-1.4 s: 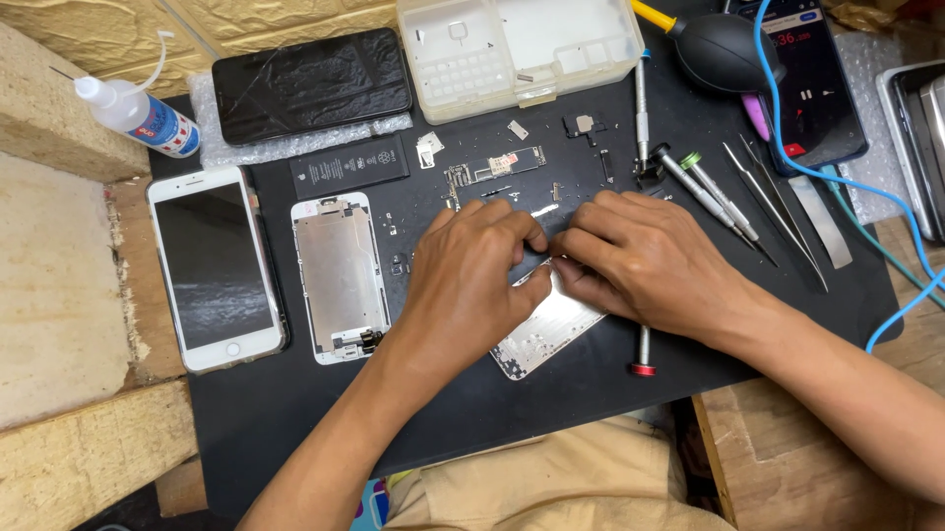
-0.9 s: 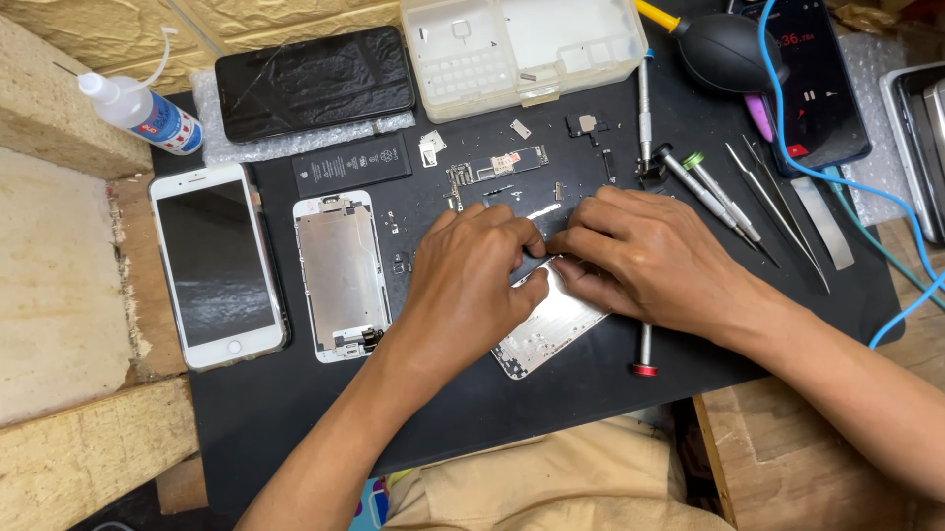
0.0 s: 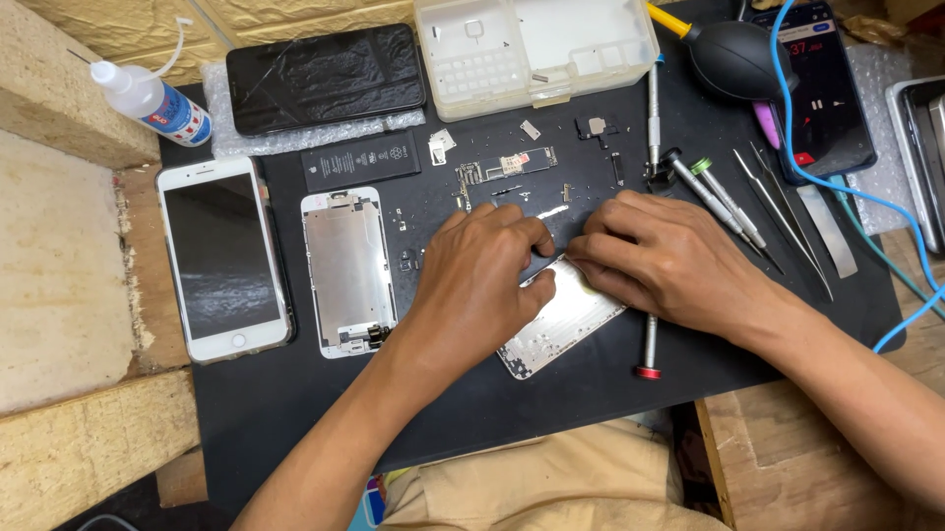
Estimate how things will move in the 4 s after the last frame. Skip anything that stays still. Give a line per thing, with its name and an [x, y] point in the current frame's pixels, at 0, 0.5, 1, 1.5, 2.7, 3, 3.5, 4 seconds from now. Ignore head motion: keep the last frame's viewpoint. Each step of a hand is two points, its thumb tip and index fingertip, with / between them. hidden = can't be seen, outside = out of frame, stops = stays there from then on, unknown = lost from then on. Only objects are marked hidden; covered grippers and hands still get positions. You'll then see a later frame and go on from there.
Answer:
left hand: [545, 277]/[545, 257] [550, 269]/[548, 253] [556, 258]/[550, 262] stops
right hand: [573, 259]/[577, 250] [578, 256]/[580, 253] [582, 261]/[572, 253] [614, 259]/[587, 242] [590, 259]/[584, 247] [591, 260]/[580, 252] [570, 251]/[593, 248] [569, 257]/[582, 246]

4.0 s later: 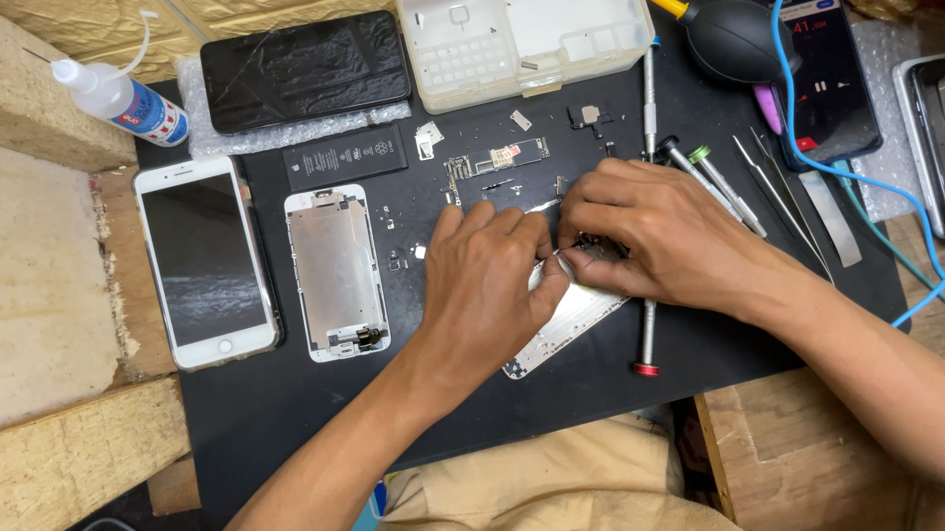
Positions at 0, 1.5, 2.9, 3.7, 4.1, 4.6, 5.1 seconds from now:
left hand: [548, 253]/[532, 263] [556, 250]/[545, 231] [550, 263]/[539, 237] [557, 251]/[553, 267] [563, 249]/[564, 271] [571, 239]/[574, 265] [577, 241]/[575, 275]
right hand: [562, 252]/[575, 240] [586, 249]/[583, 231] [585, 248]/[583, 228] [571, 245]/[592, 245] [581, 242]/[598, 244] [581, 260]/[591, 247] [594, 253]/[589, 234]

